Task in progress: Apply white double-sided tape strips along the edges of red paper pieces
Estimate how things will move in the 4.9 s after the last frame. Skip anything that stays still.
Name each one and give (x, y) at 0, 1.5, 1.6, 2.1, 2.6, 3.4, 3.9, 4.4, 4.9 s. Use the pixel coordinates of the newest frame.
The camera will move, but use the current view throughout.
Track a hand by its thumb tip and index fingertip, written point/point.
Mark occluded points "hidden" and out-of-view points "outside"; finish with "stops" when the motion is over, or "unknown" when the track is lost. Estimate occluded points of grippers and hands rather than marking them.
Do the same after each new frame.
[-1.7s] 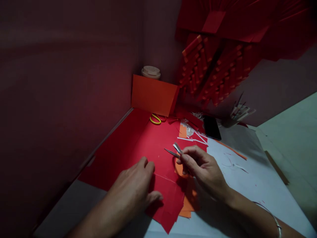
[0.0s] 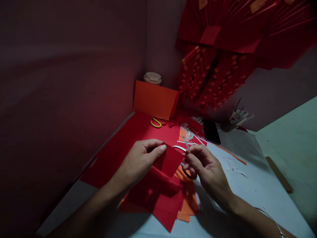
small red paper rectangle: (167, 161) (166, 163) (166, 163) (166, 164) (167, 161) (164, 164) (163, 161) (163, 162) (166, 168)
thin roll of white double-sided tape: (180, 156) (179, 169) (179, 169) (179, 168) (177, 171) (180, 178) stops
left hand: (168, 147)/(170, 152) (169, 151)/(174, 150) (169, 152)/(174, 151) (170, 152)/(176, 151) (170, 152)/(175, 151) (167, 148)/(170, 150) (165, 145)/(169, 146) (164, 145)/(169, 144) (173, 156)/(168, 158)
right hand: (187, 154)/(187, 155) (179, 160)/(176, 164) (179, 160)/(176, 164) (179, 161)/(176, 165) (178, 163)/(174, 163) (178, 166)/(178, 162) (181, 161)/(178, 167) (182, 161)/(179, 166) (183, 166)/(183, 172)

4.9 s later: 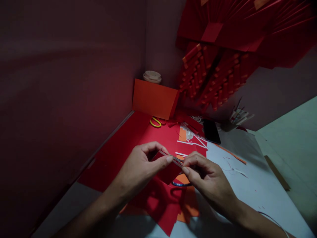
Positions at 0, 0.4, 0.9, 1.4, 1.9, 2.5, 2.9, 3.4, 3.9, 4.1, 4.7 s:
small red paper rectangle: (166, 171) (166, 183) (164, 179) (163, 180) (158, 166) (151, 157) (151, 156) (151, 158) (151, 157) (152, 158) (153, 160)
thin roll of white double-sided tape: (183, 179) (187, 182) (185, 177) (187, 170) (175, 147) (166, 137) (165, 137) (166, 138) (165, 137) (166, 138) (167, 139)
black-handled scissors: (179, 162) (179, 162) (179, 162) (179, 162) (183, 164) (189, 167) (183, 168) (179, 169) stops
left hand: (174, 158)/(169, 160) (176, 175)/(173, 178) (175, 166)/(172, 168) (175, 162)/(170, 165) (165, 148)/(160, 154) (155, 136)/(155, 137) (155, 136)/(156, 134) (156, 137)/(158, 137) (156, 138)/(157, 137) (156, 138)/(157, 137) (157, 140)/(158, 142)
right hand: (185, 168)/(185, 175) (183, 176)/(184, 182) (182, 168)/(176, 161) (187, 161)/(184, 158) (190, 167)/(185, 165) (197, 175)/(186, 160) (187, 178)/(174, 161) (182, 177)/(171, 161) (181, 177)/(170, 162) (181, 177)/(169, 160) (179, 176)/(168, 161)

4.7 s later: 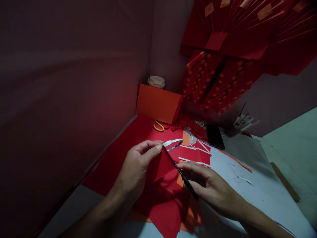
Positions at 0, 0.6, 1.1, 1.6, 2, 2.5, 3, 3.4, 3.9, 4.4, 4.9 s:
small red paper rectangle: (159, 165) (159, 165) (158, 165) (158, 163) (166, 178) (168, 162) (178, 171) (176, 177) (170, 160) (174, 166) (176, 172)
thin roll of white double-sided tape: (173, 145) (172, 144) (172, 143) (171, 141) (187, 167) (186, 172) (188, 166) (192, 171) (188, 165) (190, 188) (179, 190)
black-handled scissors: (182, 175) (181, 175) (187, 170) (185, 171) (189, 175) stops
left hand: (163, 145)/(164, 147) (163, 144)/(164, 145) (163, 144)/(163, 145) (161, 141)/(162, 142) (178, 160)/(178, 163) (171, 150)/(170, 151) (180, 161)/(177, 162) (181, 169)/(186, 168) (165, 153)/(169, 149) (175, 162)/(181, 159) (180, 166)/(187, 161)
right hand: (184, 182)/(173, 167) (182, 181)/(170, 170) (192, 178)/(181, 166) (193, 176)/(185, 172) (196, 167)/(188, 154) (193, 160)/(190, 159) (187, 167)/(192, 161) (184, 176)/(186, 167) (191, 162)/(189, 164) (182, 169)/(180, 170) (183, 168)/(181, 169)

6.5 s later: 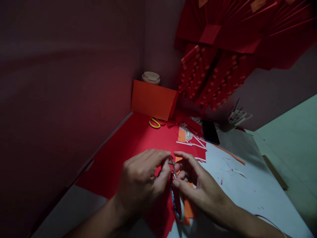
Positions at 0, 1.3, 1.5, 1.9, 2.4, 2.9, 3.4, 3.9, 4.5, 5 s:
small red paper rectangle: (166, 169) (162, 166) (162, 165) (162, 165) (163, 166) (164, 168) (163, 171) (164, 179) (165, 184) (158, 170)
thin roll of white double-sided tape: (177, 200) (179, 176) (179, 175) (179, 175) (180, 174) (182, 173) (182, 176) (183, 181) (187, 182) (179, 156)
left hand: (166, 162)/(173, 159) (162, 150)/(162, 152) (162, 148)/(162, 152) (162, 149)/(162, 152) (162, 148)/(162, 150) (169, 153)/(166, 157) (163, 145)/(161, 164) (172, 163)/(167, 166) (173, 166)/(166, 168) (162, 152)/(157, 156)
right hand: (174, 183)/(173, 158) (177, 170)/(174, 175) (177, 169)/(174, 171) (178, 168)/(176, 169) (180, 168)/(178, 169) (181, 170)/(179, 172) (182, 170)/(180, 171) (180, 176)/(180, 178) (182, 170)/(176, 171) (189, 168)/(183, 164)

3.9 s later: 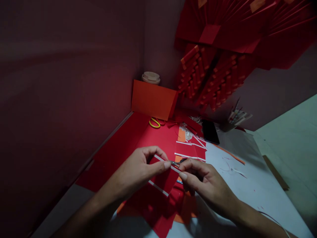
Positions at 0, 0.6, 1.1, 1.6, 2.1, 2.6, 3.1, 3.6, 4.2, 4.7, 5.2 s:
small red paper rectangle: (163, 178) (164, 183) (158, 170) (152, 159) (152, 158) (155, 161) (158, 160) (158, 160) (158, 159) (147, 154) (152, 159)
thin roll of white double-sided tape: (182, 180) (187, 181) (178, 155) (168, 138) (167, 136) (170, 138) (171, 138) (170, 138) (170, 136) (158, 131) (170, 140)
black-handled scissors: (178, 164) (181, 166) (182, 167) (190, 170) (186, 171) (184, 170) (181, 166) (181, 167) (182, 166) (186, 163) (173, 176)
left hand: (171, 162)/(167, 165) (172, 165)/(165, 167) (161, 152)/(156, 156) (151, 142)/(145, 147) (150, 141)/(145, 147) (154, 144)/(149, 149) (155, 143)/(151, 150) (155, 144)/(151, 151) (154, 142)/(151, 149) (148, 137)/(144, 145) (152, 141)/(146, 147)
right hand: (179, 176)/(179, 178) (181, 169)/(176, 170) (189, 168)/(183, 164) (198, 178)/(184, 165) (190, 180)/(180, 172) (191, 179)/(177, 171) (187, 174)/(176, 166) (189, 175)/(174, 166) (190, 172)/(175, 166) (190, 172)/(179, 165) (177, 181)/(170, 177)

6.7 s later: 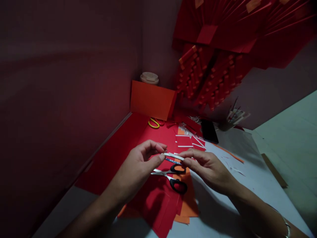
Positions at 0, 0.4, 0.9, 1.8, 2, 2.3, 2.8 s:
thin roll of white double-sided tape: (173, 159) (173, 154) (174, 166) (182, 164) (182, 164) (183, 160) (189, 161)
small red paper rectangle: hidden hidden hidden (158, 199) (157, 200) (158, 171) (163, 153)
left hand: (166, 154)/(163, 155) (167, 153)/(165, 157) (169, 157)/(167, 164) (162, 198)/(148, 191) (156, 189)/(148, 191) (156, 162)/(153, 163) (166, 139)/(163, 141)
right hand: (183, 161)/(176, 160) (181, 163)/(177, 162) (177, 169)/(171, 159) (181, 158)/(180, 160) (181, 159)/(180, 161) (185, 155)/(184, 158) (194, 150)/(193, 152)

